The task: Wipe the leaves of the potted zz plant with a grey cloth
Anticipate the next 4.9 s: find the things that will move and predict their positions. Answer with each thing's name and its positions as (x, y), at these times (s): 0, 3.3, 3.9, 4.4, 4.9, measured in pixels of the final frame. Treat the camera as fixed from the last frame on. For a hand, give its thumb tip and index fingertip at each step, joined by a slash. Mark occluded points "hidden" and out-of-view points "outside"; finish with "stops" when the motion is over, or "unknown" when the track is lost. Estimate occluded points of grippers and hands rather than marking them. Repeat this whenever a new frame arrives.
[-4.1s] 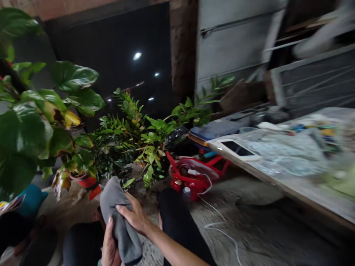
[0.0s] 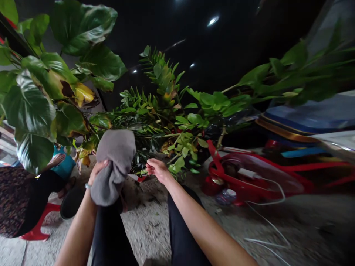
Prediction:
grey cloth: (113, 165) (107, 177) (125, 168) (130, 168) (135, 167)
left hand: (112, 160)/(112, 163) (107, 173)/(108, 174) (124, 171)/(123, 169) (129, 171)/(128, 167) (134, 167)/(133, 165)
right hand: (145, 162)/(148, 163) (155, 162)/(154, 162) (154, 160)/(154, 159) (156, 162)/(157, 161) (156, 162)/(156, 162)

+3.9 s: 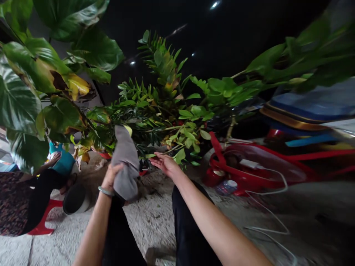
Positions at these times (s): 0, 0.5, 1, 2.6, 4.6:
grey cloth: (125, 164) (131, 164) (137, 162) (127, 173) (144, 138)
left hand: (125, 167)/(124, 165) (130, 167)/(129, 163) (135, 163)/(134, 161) (120, 157)/(130, 158) (116, 160)/(127, 156)
right hand: (155, 155)/(155, 154) (157, 156)/(158, 156) (157, 156)/(157, 156) (126, 169)/(127, 165) (143, 142)/(146, 139)

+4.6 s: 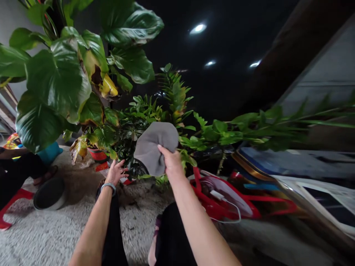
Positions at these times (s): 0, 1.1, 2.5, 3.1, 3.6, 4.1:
grey cloth: (155, 147) (130, 167) (131, 168) (148, 158) (139, 160) (128, 178)
left hand: (115, 160)/(124, 160) (118, 160)/(127, 161) (121, 166)/(126, 165) (123, 164)/(126, 162) unknown
right hand: (155, 150)/(156, 149) (132, 169)/(132, 166) (132, 167)/(131, 161) (151, 162)/(150, 161) (142, 163)/(142, 161) (131, 174)/(130, 171)

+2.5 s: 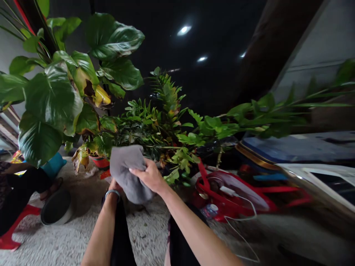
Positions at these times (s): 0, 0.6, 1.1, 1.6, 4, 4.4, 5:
grey cloth: (130, 172) (147, 161) (138, 164) (129, 183) (133, 192) (140, 207) (149, 173)
right hand: (131, 171)/(129, 166) (150, 165)/(150, 164) (141, 166)/(141, 164) (131, 179)/(131, 176) (133, 183)/(133, 180) (139, 189)/(140, 188) (150, 173)/(152, 170)

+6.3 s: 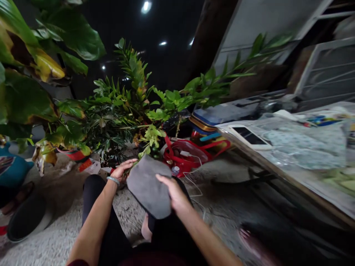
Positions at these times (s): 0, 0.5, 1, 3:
grey cloth: (150, 185) (141, 198) (128, 185) (115, 174)
left hand: (133, 164)/(135, 160) (114, 155)/(118, 153) (105, 156)/(109, 158) unknown
right hand: (157, 173)/(155, 173) (142, 174)/(141, 175) (128, 170)/(129, 169) (114, 161)/(116, 155)

